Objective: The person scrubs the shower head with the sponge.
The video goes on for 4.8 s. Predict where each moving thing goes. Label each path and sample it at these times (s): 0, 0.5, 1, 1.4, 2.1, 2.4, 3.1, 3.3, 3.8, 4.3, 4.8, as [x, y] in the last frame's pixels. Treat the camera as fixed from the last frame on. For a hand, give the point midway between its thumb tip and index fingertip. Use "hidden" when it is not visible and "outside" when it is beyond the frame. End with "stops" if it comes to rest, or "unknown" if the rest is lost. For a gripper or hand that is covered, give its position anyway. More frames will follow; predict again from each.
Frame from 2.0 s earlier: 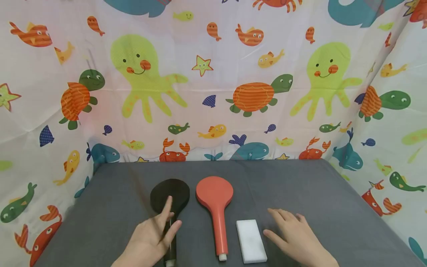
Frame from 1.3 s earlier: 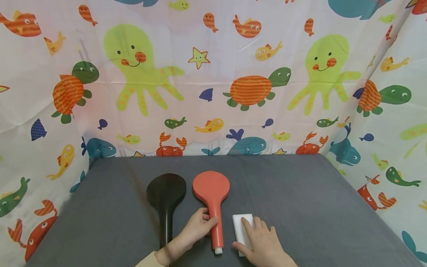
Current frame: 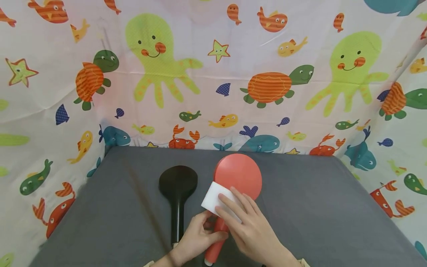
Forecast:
coral red shower head: [238, 184] [236, 202] [236, 190] [234, 202] [237, 201] [226, 198] [225, 194] [226, 201] [229, 196] [225, 194] [221, 202]
white sponge: [221, 202] [260, 155] [225, 187] [252, 165] [270, 159] [242, 191] [243, 186] [237, 192] [253, 179] [257, 170] [235, 196]
right hand: [225, 214] [253, 163] [228, 199] [248, 176] [267, 168] [242, 203] [243, 198] [239, 202] [251, 190] [253, 180] [237, 206]

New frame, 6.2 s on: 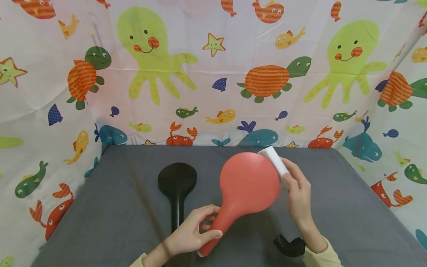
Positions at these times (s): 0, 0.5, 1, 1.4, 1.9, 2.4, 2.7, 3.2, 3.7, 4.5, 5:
coral red shower head: [238, 200] [243, 209] [235, 194] [233, 193] [233, 191] [229, 190] [224, 196] [229, 190] [233, 185] [223, 197] [234, 199]
white sponge: [275, 164] [264, 166] [272, 167] [252, 174] [260, 171] [246, 172] [236, 181] [254, 170] [272, 173] [236, 178] [258, 158]
left hand: [227, 221] [225, 223] [217, 211] [214, 208] [212, 207] [210, 204] [210, 204] [209, 202] [219, 204] [228, 214] [232, 221]
right hand: [282, 165] [272, 167] [275, 168] [254, 181] [258, 178] [244, 184] [235, 191] [252, 177] [274, 167] [236, 186] [253, 167]

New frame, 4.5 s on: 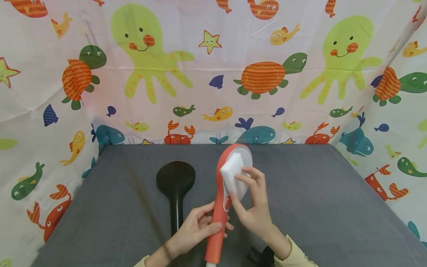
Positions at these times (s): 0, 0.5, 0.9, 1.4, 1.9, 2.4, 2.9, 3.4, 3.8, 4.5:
coral red shower head: [222, 194] [233, 196] [220, 195] [227, 193] [228, 198] [225, 190] [218, 179] [213, 178] [200, 169] [200, 173]
white sponge: [234, 176] [256, 156] [228, 186] [254, 165] [231, 167] [252, 172] [225, 204] [226, 197] [220, 216] [215, 206]
left hand: [227, 212] [231, 217] [226, 212] [226, 214] [230, 219] [225, 208] [219, 203] [218, 198] [209, 193] [209, 193]
right hand: [235, 184] [251, 164] [229, 191] [249, 170] [230, 176] [248, 176] [225, 208] [225, 200] [220, 220] [214, 211]

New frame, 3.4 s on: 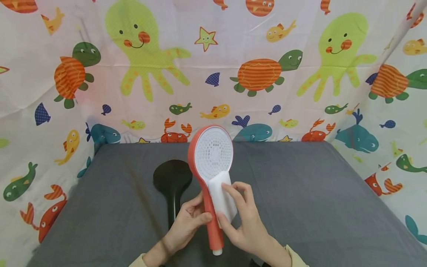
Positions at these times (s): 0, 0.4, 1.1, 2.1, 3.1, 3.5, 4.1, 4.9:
coral red shower head: [209, 177] [196, 168] [196, 172] [199, 179] [199, 178] [191, 176] [194, 176] [193, 171]
white sponge: [222, 196] [216, 214] [211, 205] [217, 202] [215, 208] [206, 228] [209, 198] [210, 186]
left hand: [214, 197] [205, 191] [206, 192] [209, 197] [208, 194] [200, 187] [204, 190] [206, 189]
right hand: [221, 199] [216, 218] [211, 209] [216, 201] [213, 210] [205, 232] [208, 203] [208, 191]

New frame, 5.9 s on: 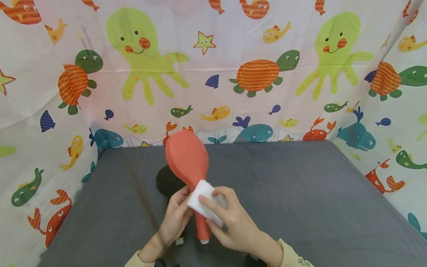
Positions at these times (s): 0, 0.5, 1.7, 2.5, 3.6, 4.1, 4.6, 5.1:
coral red shower head: [193, 176] [194, 177] [198, 174] [193, 171] [199, 176] [202, 176] [200, 176] [219, 186]
white sponge: [207, 203] [209, 208] [213, 190] [214, 205] [221, 215] [224, 188] [229, 230] [252, 215]
left hand: [202, 187] [202, 187] [205, 185] [200, 183] [204, 189] [207, 189] [207, 186] [224, 191]
right hand: [206, 209] [207, 212] [211, 194] [214, 199] [221, 205] [224, 180] [228, 223] [249, 211]

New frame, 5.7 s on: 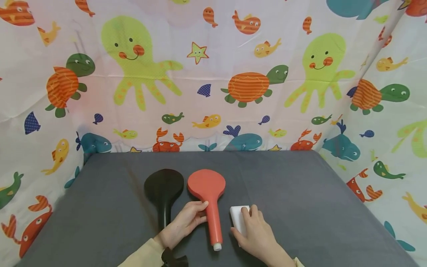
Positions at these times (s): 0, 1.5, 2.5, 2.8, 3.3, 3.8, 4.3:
black shower head: [164, 200] [164, 200] [162, 199] [162, 200] [173, 190] [201, 195] [199, 204]
white sponge: [241, 222] [242, 226] [240, 223] [240, 221] [214, 201] [188, 194] [217, 170]
left hand: [213, 200] [171, 193] [167, 209] [165, 208] [177, 209] [195, 223] [198, 225]
right hand: [238, 219] [240, 215] [236, 225] [238, 220] [212, 204] [191, 204] [214, 179]

